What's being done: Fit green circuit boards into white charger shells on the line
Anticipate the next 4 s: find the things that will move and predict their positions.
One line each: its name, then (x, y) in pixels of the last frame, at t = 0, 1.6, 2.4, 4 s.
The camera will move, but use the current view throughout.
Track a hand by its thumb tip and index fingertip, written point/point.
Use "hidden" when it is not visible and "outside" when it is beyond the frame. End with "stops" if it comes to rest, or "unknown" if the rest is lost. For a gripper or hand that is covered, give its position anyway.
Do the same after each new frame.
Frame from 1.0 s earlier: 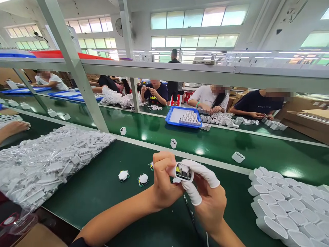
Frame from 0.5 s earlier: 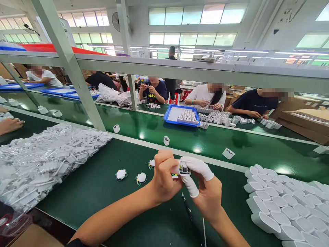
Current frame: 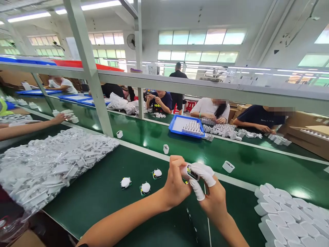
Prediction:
white charger shell: (190, 172) (164, 150) stops
white charger shell: hidden hidden (198, 242) (212, 207)
green circuit board: hidden (169, 177) (172, 176) (226, 228)
left hand: (190, 175)/(186, 166) outside/(210, 224) outside/(204, 238) (214, 226)/(225, 184)

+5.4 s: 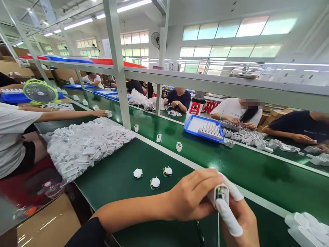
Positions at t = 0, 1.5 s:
white charger shell: (219, 195) (206, 195)
green circuit board: (221, 194) (209, 196)
left hand: (221, 205)/(228, 178) (206, 196)/(207, 184)
right hand: (219, 199)/(218, 173) (206, 203)/(207, 191)

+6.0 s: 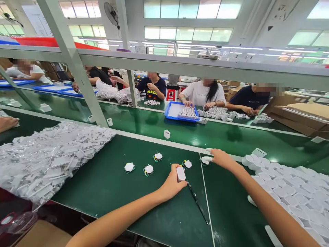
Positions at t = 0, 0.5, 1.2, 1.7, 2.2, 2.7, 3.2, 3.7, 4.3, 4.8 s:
white charger shell: (180, 174) (197, 153) (218, 163) (218, 168) (220, 168) (217, 159) (208, 155) (216, 158) (220, 161) (221, 161)
green circuit board: (188, 164) (219, 141) (224, 179) (221, 178) (221, 178) (214, 161) (207, 155) (215, 161) (217, 165) (217, 165)
left hand: (185, 183)/(183, 171) (193, 160)/(194, 140) (212, 176)/(220, 149) (214, 179)/(222, 152) (216, 180)/(223, 152) (212, 169)/(215, 145) (205, 158)/(203, 144) (198, 160)/(212, 151) (203, 162)/(218, 156) (208, 167)/(219, 156)
right hand: (202, 158)/(204, 155) (215, 139)/(210, 134) (232, 197)/(226, 170) (224, 195)/(223, 169) (228, 194)/(221, 174) (218, 175)/(224, 140) (205, 158)/(202, 144) (214, 155)/(208, 158) (212, 163)/(205, 163) (213, 163)/(208, 162)

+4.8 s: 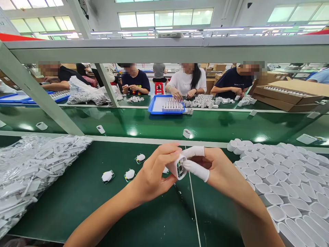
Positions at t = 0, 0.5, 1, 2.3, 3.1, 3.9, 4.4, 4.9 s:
white charger shell: (178, 166) (177, 162) (184, 133) (154, 137) stops
green circuit board: (180, 167) (178, 161) hidden hidden hidden hidden hidden hidden
white charger shell: hidden hidden hidden (189, 165) (87, 186) (164, 198) (168, 203) (170, 196)
green circuit board: hidden hidden (168, 161) hidden hidden (196, 226) hidden hidden
left hand: (178, 167)/(183, 156) (178, 164)/(179, 149) (151, 157)/(153, 151) (172, 176)/(174, 155) (149, 172)/(140, 157) (174, 198)/(176, 167) (180, 212)/(188, 171) (181, 201)/(184, 165)
right hand: (181, 163)/(175, 164) (182, 157)/(170, 164) (184, 132)/(189, 131) (191, 161)/(197, 165) (166, 152)/(168, 151) outside/(199, 200) unknown

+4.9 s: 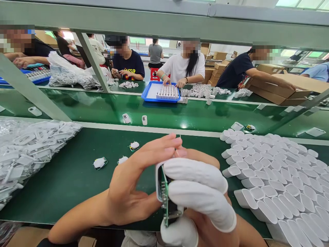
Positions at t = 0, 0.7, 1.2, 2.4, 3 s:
white charger shell: (162, 181) (157, 146) (167, 145) (132, 125) (132, 125)
white charger shell: hidden hidden hidden (225, 155) (208, 161)
left hand: (175, 185)/(179, 148) (165, 144)/(171, 129) (167, 143)/(176, 135) (148, 149)/(148, 144) (161, 158)/(164, 149)

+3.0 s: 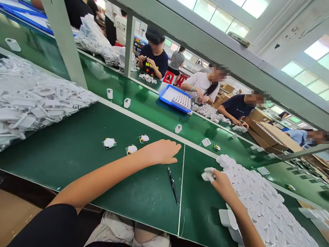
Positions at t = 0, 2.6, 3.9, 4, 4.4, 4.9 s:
white charger shell: (208, 176) (216, 168) (218, 169) (217, 169) (203, 148) (200, 151)
green circuit board: hidden (230, 186) (216, 182) (215, 182) (201, 148) (197, 153)
left hand: (175, 160)/(177, 152) (209, 180)/(232, 153) (212, 179)/(234, 154) (212, 179)/(235, 155) (201, 154)/(215, 141) (194, 147)/(209, 146)
right hand: (203, 167)/(204, 171) (245, 183)/(249, 179) (221, 184)/(238, 176) (218, 184)/(236, 175) (200, 153)/(199, 128) (201, 148)/(193, 143)

